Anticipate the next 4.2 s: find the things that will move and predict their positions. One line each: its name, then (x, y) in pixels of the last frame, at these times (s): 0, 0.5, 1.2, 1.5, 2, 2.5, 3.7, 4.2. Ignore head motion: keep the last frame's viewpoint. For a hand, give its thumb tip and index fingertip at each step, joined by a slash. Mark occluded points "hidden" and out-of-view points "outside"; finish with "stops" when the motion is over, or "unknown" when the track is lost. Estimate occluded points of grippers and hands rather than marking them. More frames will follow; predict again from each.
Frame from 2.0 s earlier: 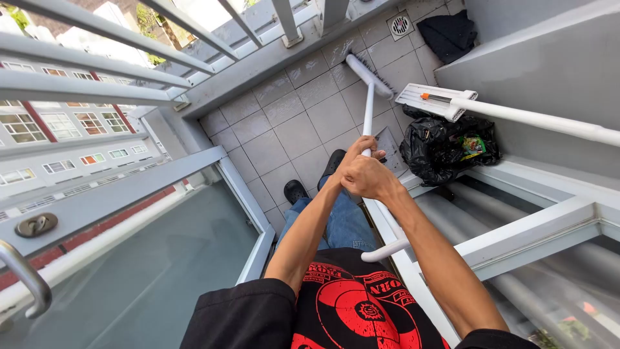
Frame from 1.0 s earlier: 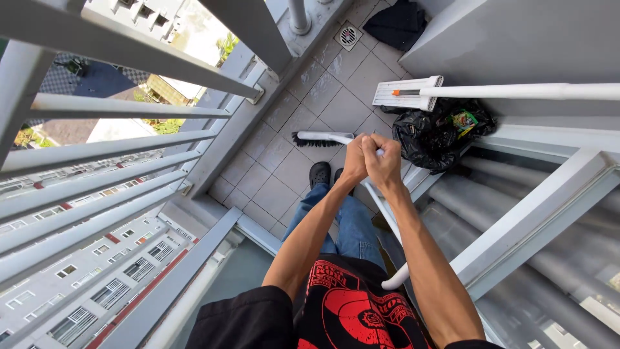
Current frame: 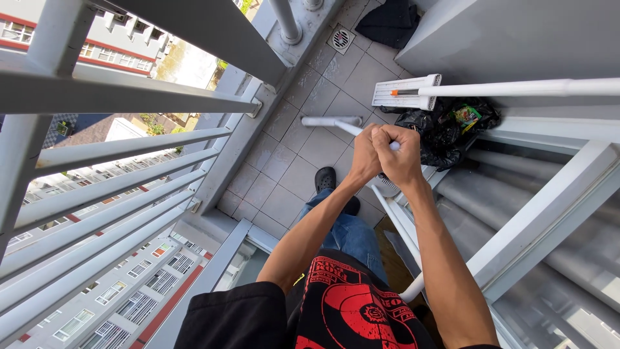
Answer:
white broom with black bristles: (343, 125) (330, 127) (338, 90) (340, 69) (348, 116) (347, 112) (331, 142) (333, 98)
left hand: (396, 141)/(385, 141) (369, 146)/(363, 144) (373, 135)/(365, 138) (373, 128)/(364, 132) (398, 130)/(394, 128) (385, 134)/(381, 132) (378, 140)/(373, 139) (376, 138)/(368, 140)
right hand: (375, 130)/(383, 148) (351, 138)/(359, 154) (346, 144)/(356, 158) (345, 146)/(355, 158) (382, 116)/(392, 136) (374, 121)/(381, 141) (361, 118)/(370, 137) (357, 139)/(366, 156)

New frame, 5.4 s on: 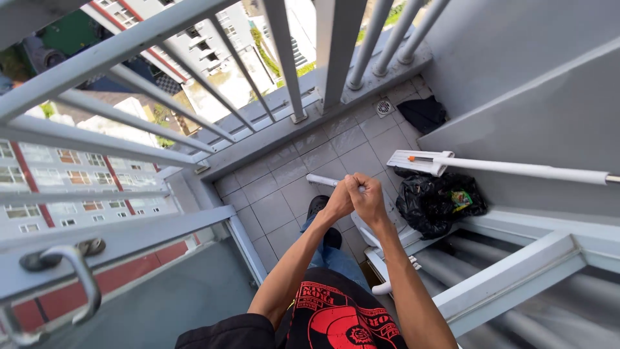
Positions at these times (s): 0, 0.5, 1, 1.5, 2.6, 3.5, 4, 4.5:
white broom with black bristles: (329, 181) (264, 218) (221, 281) (235, 295) outside outside outside (335, 329)
left hand: (364, 191)/(362, 186) (301, 214)/(295, 206) (254, 261)/(251, 256) (268, 296)/(260, 280) outside outside outside outside
right hand: (347, 177)/(356, 193) (271, 207)/(283, 220) (221, 272)/(229, 275) (240, 307)/(244, 300) outside outside outside (377, 319)/(386, 316)

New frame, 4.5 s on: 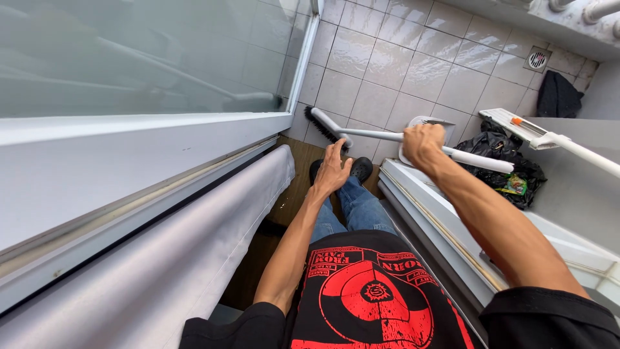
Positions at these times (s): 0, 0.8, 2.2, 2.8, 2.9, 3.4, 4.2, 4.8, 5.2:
white broom with black bristles: (363, 133) (382, 108) (382, 116) (334, 152) (320, 156) (366, 141) (370, 140) (368, 129) (379, 102)
left hand: (351, 160)/(343, 138) (357, 160)/(352, 139) (358, 177)/(359, 153) (354, 167)/(361, 155) (356, 167)/(355, 161) (357, 155)/(358, 150) (365, 143)/(356, 148) (364, 141)/(354, 143) (374, 128)/(361, 131)
right hand: (410, 142)/(418, 146) (424, 125)/(441, 130) (407, 150)/(409, 147) (334, 165)/(340, 159) (331, 165)/(338, 163) (343, 138)/(348, 155) (338, 124)/(344, 141) (339, 129)/(345, 142) (343, 123)/(348, 136)

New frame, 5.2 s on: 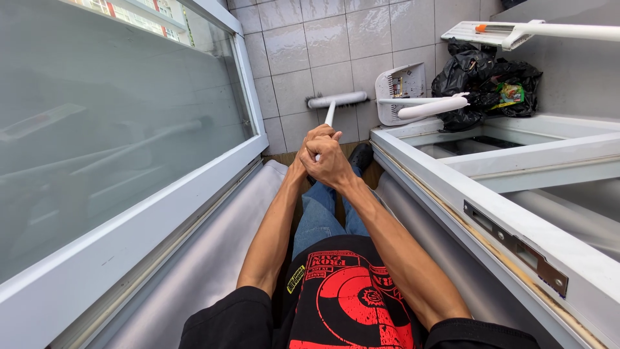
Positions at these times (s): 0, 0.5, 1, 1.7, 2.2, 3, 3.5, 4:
white broom with black bristles: (331, 110) (322, 108) (341, 143) (310, 106) (264, 160) (288, 98) (320, 21) (235, 34)
left hand: (341, 133)/(331, 140) (343, 132)/(327, 144) (330, 156)/(327, 156) (347, 143)/(344, 143) (305, 165)/(302, 161) (333, 120)/(326, 131) (343, 66)/(338, 75) (283, 66)/(280, 65)
right hand: (303, 153)/(315, 162) (305, 150)/(318, 161) (303, 151)/(317, 162) (309, 162)/(320, 167) (275, 178)/(292, 186) (304, 150)/(318, 153) (315, 109)/(327, 108) (253, 64)/(268, 64)

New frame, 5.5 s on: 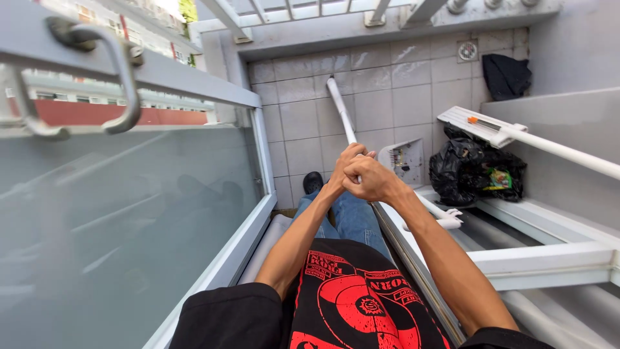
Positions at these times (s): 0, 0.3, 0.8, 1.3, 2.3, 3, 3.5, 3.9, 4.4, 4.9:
white broom with black bristles: (344, 114) (295, 148) (323, 135) (414, 107) (282, 120) (366, 103) (314, 90) (251, 59) (250, 35) (304, 30)
left hand: (374, 153)/(363, 157) (326, 173)/(323, 169) (360, 159)/(347, 165) (416, 155)/(407, 152) (330, 137)/(321, 140) (376, 129)/(375, 124) (342, 124)/(340, 115) (294, 77)/(286, 79) (292, 84)/(284, 86) (342, 81)/(330, 87)
right hand: (347, 180)/(362, 182) (308, 189)/(323, 187) (333, 176)/(345, 180) (383, 167)/(394, 172) (310, 146)/(324, 154) (357, 117)/(363, 128) (302, 115)/(318, 122) (251, 74)/(264, 87) (252, 76)/(264, 90) (303, 75)/(314, 87)

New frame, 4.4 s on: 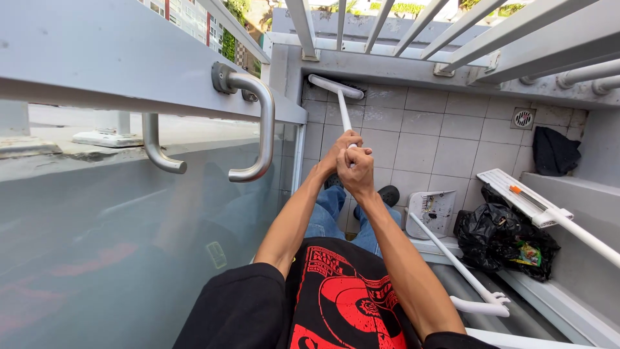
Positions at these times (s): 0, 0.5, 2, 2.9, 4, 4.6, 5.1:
white broom with black bristles: (343, 105) (399, 114) (365, 114) (418, 110) (416, 112) (362, 121) (380, 132)
left hand: (368, 153)/(358, 151) (421, 166)/(404, 164) (389, 160)/(384, 161) (434, 167)/(421, 165) (431, 166)/(427, 163) (387, 161)/(382, 158) (401, 176)/(398, 175)
right hand: (340, 151)/(347, 166) (391, 164)/(399, 178) (369, 172)/(381, 185) (414, 167)/(423, 179) (424, 160)/(433, 173) (373, 162)/(386, 172) (387, 176)/(395, 187)

